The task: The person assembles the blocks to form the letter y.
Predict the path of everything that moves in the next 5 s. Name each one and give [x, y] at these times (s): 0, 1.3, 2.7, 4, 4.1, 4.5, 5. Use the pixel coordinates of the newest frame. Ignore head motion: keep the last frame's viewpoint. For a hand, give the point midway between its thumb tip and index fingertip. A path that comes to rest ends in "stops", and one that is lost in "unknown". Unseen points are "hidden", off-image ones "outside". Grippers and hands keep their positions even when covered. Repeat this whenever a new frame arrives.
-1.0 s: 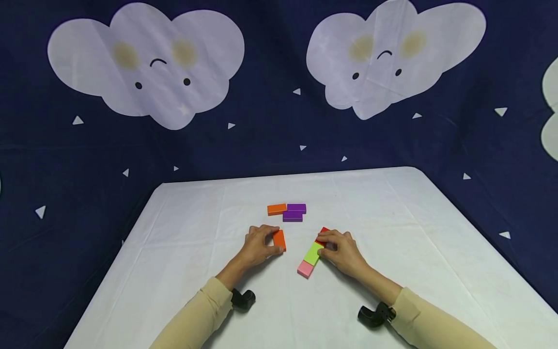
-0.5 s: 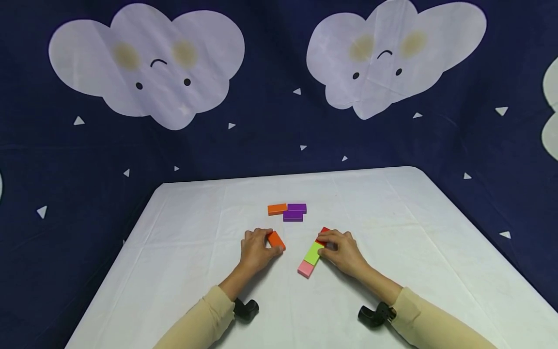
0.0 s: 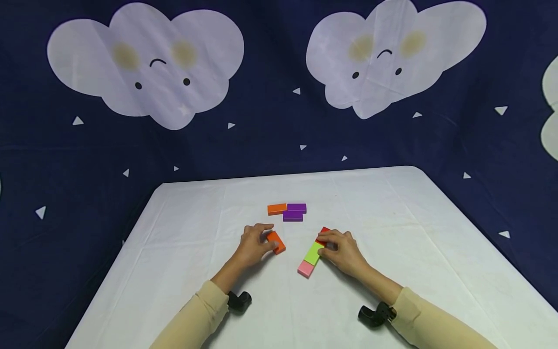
orange block: [276, 242] [275, 245] [289, 259] stops
left hand: [276, 236] [272, 243] [286, 257] [287, 259] [287, 259] [287, 259] [285, 239]

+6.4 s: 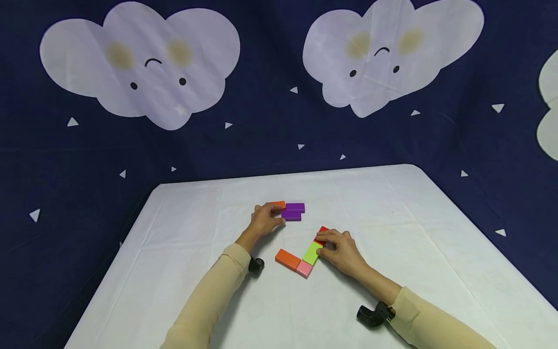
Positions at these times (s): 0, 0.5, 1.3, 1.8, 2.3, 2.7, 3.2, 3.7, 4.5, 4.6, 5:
purple block: [291, 215] [293, 216] [291, 218] [278, 223] [270, 233] [264, 241] [265, 247] stops
left hand: [284, 215] [286, 217] [286, 218] [272, 223] [264, 232] [259, 239] [260, 245] stops

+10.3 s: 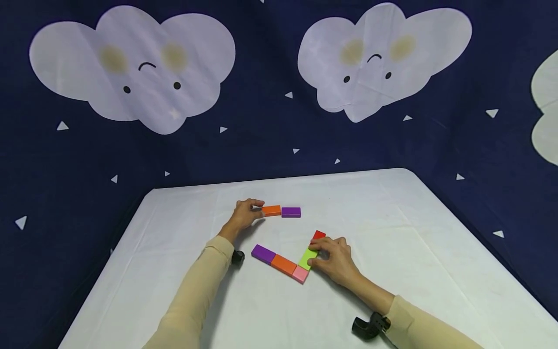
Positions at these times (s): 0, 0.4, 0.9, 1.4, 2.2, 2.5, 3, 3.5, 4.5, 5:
orange block: [271, 210] [272, 211] [261, 210] [250, 216] [273, 272] [281, 287] [287, 295] [288, 297] [290, 293] [291, 291]
left hand: [264, 209] [266, 211] [257, 211] [244, 220] [270, 278] [278, 294] [283, 302] [284, 296] [289, 298] [290, 296]

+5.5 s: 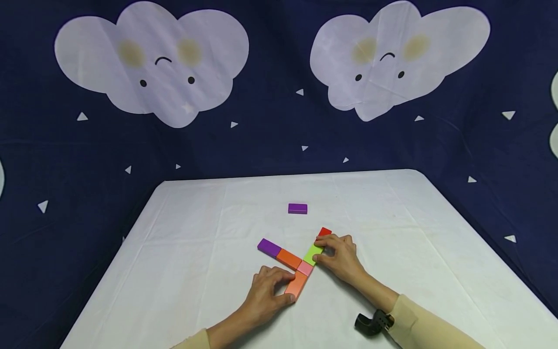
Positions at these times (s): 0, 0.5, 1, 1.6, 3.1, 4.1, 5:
left hand: [295, 290] [296, 289] [296, 290] [288, 241] [292, 202] [293, 207] [289, 204]

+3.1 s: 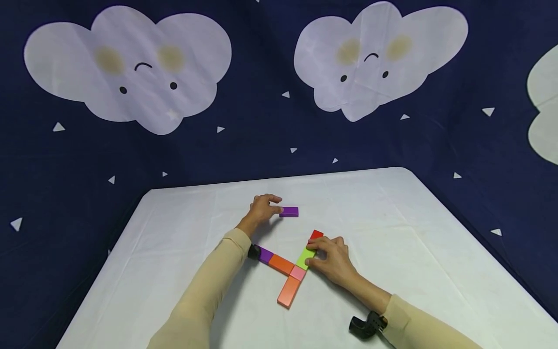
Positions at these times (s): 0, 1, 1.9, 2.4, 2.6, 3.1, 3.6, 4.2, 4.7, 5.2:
purple block: [289, 211] [290, 211] [284, 207] [277, 207] [273, 218] [265, 266] [261, 308] [264, 320] stops
left hand: [282, 205] [283, 211] [279, 207] [270, 209] [267, 222] [259, 272] [256, 316] [259, 327] [262, 316] [263, 324]

